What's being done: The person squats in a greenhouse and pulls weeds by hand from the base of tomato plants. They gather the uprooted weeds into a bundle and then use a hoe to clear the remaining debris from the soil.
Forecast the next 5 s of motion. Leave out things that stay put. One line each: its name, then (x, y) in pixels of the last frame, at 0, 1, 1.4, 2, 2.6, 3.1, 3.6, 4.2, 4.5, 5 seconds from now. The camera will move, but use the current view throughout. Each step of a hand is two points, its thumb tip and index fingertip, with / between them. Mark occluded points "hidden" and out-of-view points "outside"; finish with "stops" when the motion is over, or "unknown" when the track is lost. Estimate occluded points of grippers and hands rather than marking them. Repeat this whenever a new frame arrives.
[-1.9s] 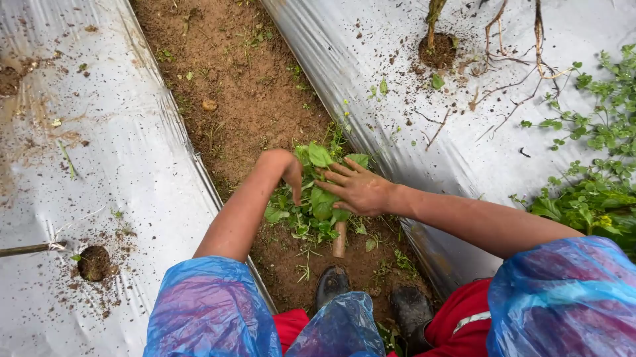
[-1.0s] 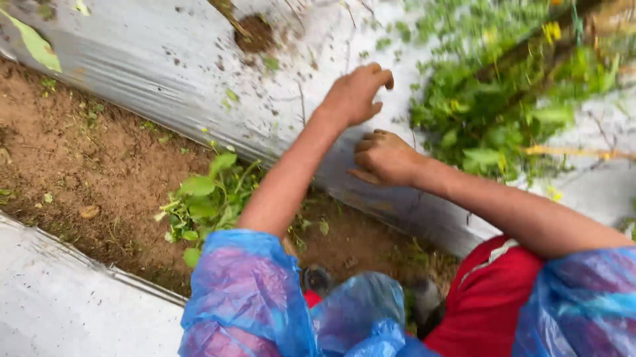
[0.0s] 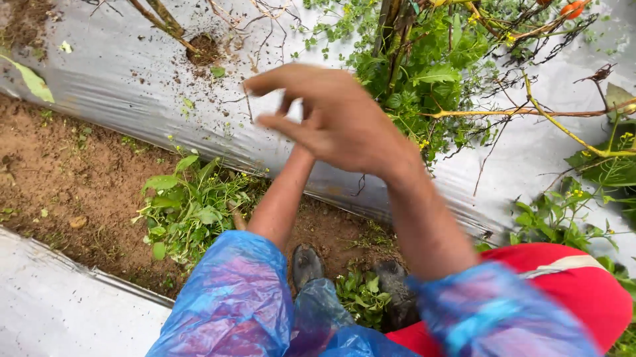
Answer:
bunch of leafy green weeds: (412, 104) (412, 104) (412, 104) (412, 104) (394, 134) (393, 141) (381, 146) (384, 145) (381, 145) (319, 139)
dry yellow-brown tomato vine: (532, 112) (546, 120) (550, 104) (558, 138) stops
left hand: (350, 125)/(347, 98) (439, 159)/(425, 150) (421, 148)/(421, 134) (385, 148)/(380, 141) (383, 150)/(383, 151) (394, 160)/(398, 158) (379, 144)/(381, 141) (392, 154)/(388, 162) (375, 155)/(375, 146) (304, 114)/(312, 123)
right hand: (256, 126)/(246, 91) (464, 138)/(454, 136) (441, 150)/(431, 149) (406, 153)/(453, 123) (413, 166)/(415, 150) (388, 160)/(394, 147) (421, 148)/(433, 130) (389, 165)/(390, 162) (364, 172)/(378, 147) (388, 153)/(424, 115)

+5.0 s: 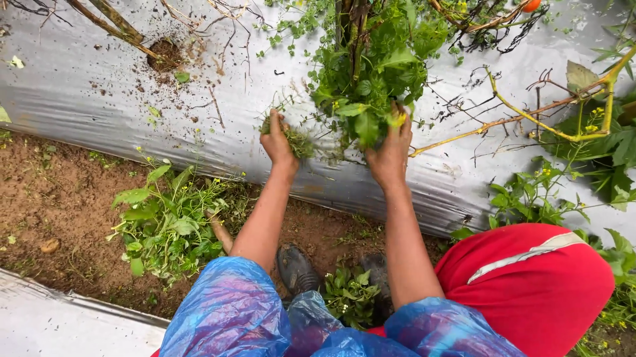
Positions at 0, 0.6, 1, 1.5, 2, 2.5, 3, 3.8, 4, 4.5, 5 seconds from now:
bunch of leafy green weeds: (291, 138) (340, 141) (358, 151) (359, 152) (352, 155) (351, 154) (353, 153) (353, 148) stops
left hand: (274, 113)/(283, 122) (350, 140)/(342, 137) (348, 141)/(336, 151) (365, 126)/(337, 131) (359, 148)/(328, 131) (316, 141)/(354, 132) (336, 134)/(353, 135) (361, 152)/(364, 153) (362, 155)/(346, 151) (353, 151)/(345, 158) (347, 149)/(350, 151)
right hand: (363, 146)/(393, 105) (366, 91)/(370, 77) (394, 127)/(384, 135) (373, 154)/(367, 132) (374, 119)/(374, 118) (388, 115)/(381, 118) (365, 147)/(369, 145) (381, 108)/(380, 115) (382, 106)/(382, 110) (375, 104)/(383, 111) (378, 113)/(377, 132)

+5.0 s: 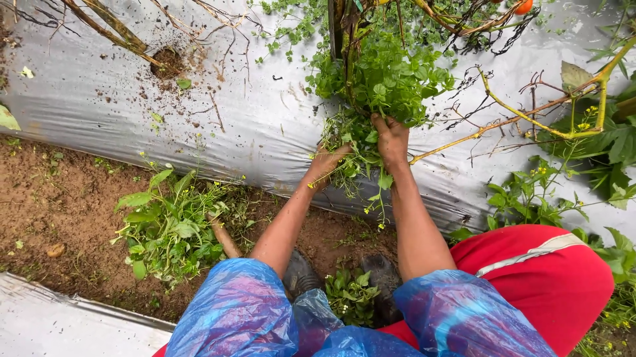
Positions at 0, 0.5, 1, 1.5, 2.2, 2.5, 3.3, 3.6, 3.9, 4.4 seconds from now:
bunch of leafy green weeds: (352, 149) (357, 149) (366, 150) (365, 147) (354, 152) (355, 150) (348, 157) (324, 142) (313, 143) (337, 157)
left hand: (347, 151)/(349, 153) (339, 155)/(352, 145) (376, 116)/(359, 127) (361, 123)/(350, 130) (339, 132)/(346, 131) (339, 132)/(346, 132) (350, 139)/(339, 137) (300, 121)/(310, 125) (294, 123)/(299, 119) (338, 135)/(339, 135)
right hand: (375, 115)/(375, 134) (385, 113)/(386, 131) (381, 130)/(376, 138) (392, 117)/(385, 125) (381, 131)/(373, 127) (381, 132)/(372, 131) (358, 149)/(347, 148) (365, 144)/(365, 131) (372, 130)/(410, 126) (377, 135)/(389, 140)

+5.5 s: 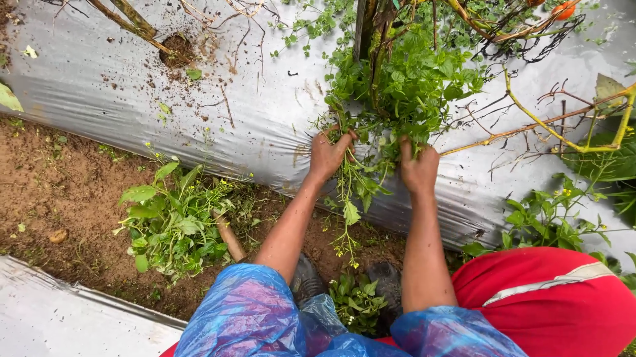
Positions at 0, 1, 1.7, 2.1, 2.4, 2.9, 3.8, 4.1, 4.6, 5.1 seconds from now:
bunch of leafy green weeds: (348, 154) (351, 161) (352, 162) (352, 162) (352, 161) (351, 159) (338, 151) (284, 137) (328, 148) (327, 150)
left hand: (350, 137)/(355, 139) (352, 140)/(356, 143) (353, 139)/(355, 144) (353, 140)/(356, 144) (346, 139)/(349, 140) (351, 137)/(357, 140) (327, 131)/(336, 126) (268, 100)/(275, 103) (328, 126)/(330, 133) (319, 128)/(321, 131)
right hand: (399, 135)/(398, 159) (423, 131)/(426, 138) (418, 127)/(426, 120) (423, 133)/(432, 128) (426, 129)/(421, 132) (446, 113)/(454, 105) (412, 134)/(432, 114) (383, 136)/(411, 115) (381, 126)/(397, 116) (396, 123)/(400, 121)

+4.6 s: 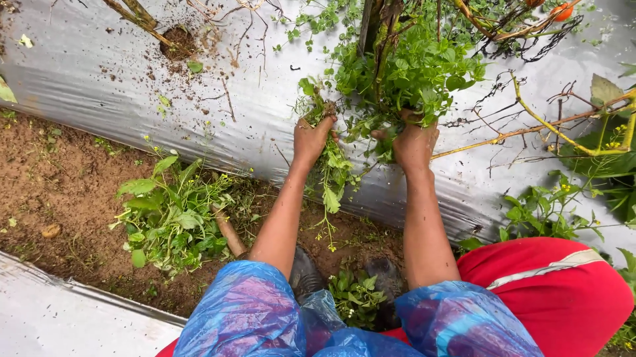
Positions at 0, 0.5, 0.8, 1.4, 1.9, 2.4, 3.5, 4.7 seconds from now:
left hand: (329, 122)/(330, 129) (320, 124)/(321, 127) (321, 121)/(323, 125) (337, 142)/(327, 128) (333, 141)/(323, 127) (332, 138)/(323, 126) (337, 136)/(322, 124) (341, 133)/(326, 122)
right hand: (381, 123)/(397, 113) (396, 120)/(399, 118) (437, 121)/(450, 116) (341, 154)/(336, 125) (386, 121)/(397, 120) (356, 139)/(350, 146) (389, 127)/(387, 127) (383, 143)/(389, 121)

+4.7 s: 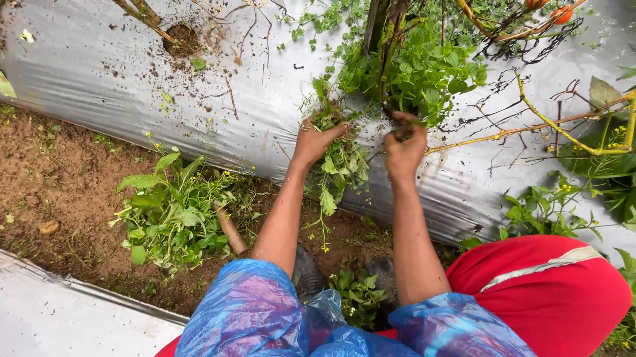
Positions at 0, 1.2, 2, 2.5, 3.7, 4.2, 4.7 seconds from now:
left hand: (345, 130)/(330, 119) (345, 125)/(318, 113) (347, 131)/(322, 121) (348, 129)/(324, 119) (338, 146)/(334, 136) (348, 142)/(327, 128) (354, 141)/(321, 125)
right hand: (386, 141)/(393, 118) (411, 66)/(427, 74) (365, 141)/(367, 144) (424, 128)/(439, 112) (335, 157)/(332, 156) (412, 111)/(413, 96) (415, 83)/(416, 88)

